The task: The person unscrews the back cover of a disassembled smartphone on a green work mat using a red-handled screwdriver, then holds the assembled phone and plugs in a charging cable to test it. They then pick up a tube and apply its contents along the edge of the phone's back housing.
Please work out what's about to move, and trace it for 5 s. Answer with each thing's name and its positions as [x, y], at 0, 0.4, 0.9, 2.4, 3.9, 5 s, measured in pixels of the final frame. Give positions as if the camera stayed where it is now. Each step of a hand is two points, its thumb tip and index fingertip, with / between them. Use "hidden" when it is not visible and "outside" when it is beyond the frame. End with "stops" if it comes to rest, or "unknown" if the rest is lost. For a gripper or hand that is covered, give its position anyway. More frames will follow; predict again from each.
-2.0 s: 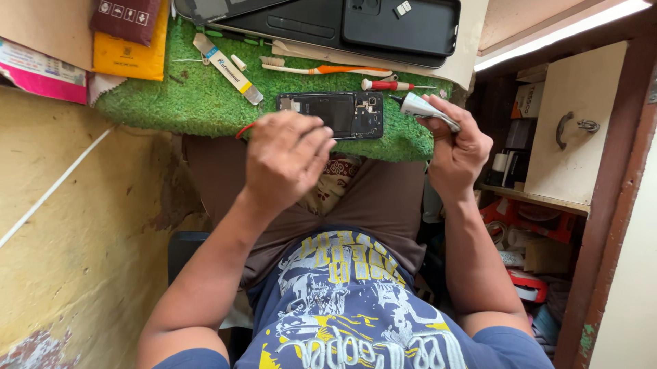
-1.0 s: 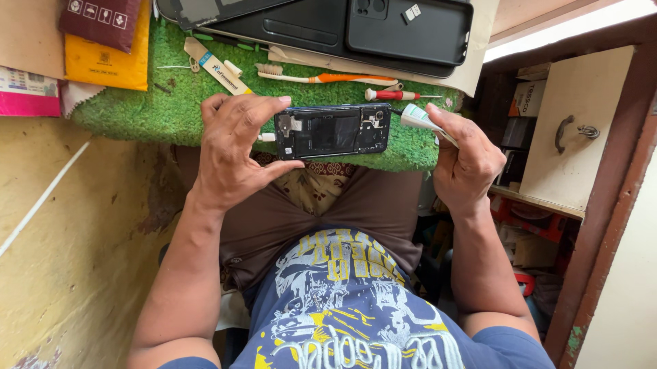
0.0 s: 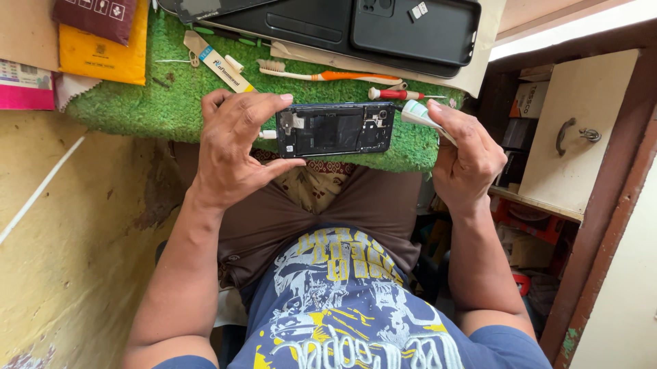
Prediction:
left hand: [306, 163]/[285, 100] [306, 163]/[285, 101] [305, 162]/[284, 100] [307, 164]/[280, 95] [305, 163]/[278, 89] [306, 158]/[278, 84]

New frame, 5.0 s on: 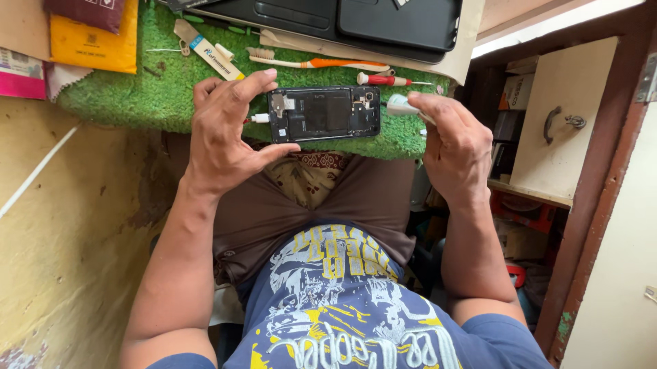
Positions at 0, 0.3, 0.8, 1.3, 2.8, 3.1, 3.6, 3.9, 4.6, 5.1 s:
white glue tube with black nozzle: [406, 106] [409, 101] [411, 101] [414, 105] [412, 105] [410, 108] [411, 107] [411, 105] [409, 122] [410, 121]
left hand: [300, 151]/[269, 76] [301, 149]/[273, 74] [303, 150]/[278, 68] stops

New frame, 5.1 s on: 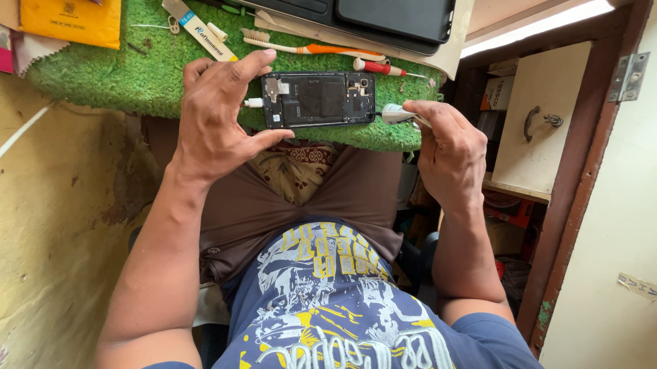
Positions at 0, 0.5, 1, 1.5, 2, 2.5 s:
right hand: [424, 114]/[411, 99] [424, 116]/[412, 99] [424, 126]/[408, 109] [426, 127]/[409, 108] [432, 127]/[414, 108] [430, 123]/[415, 105]

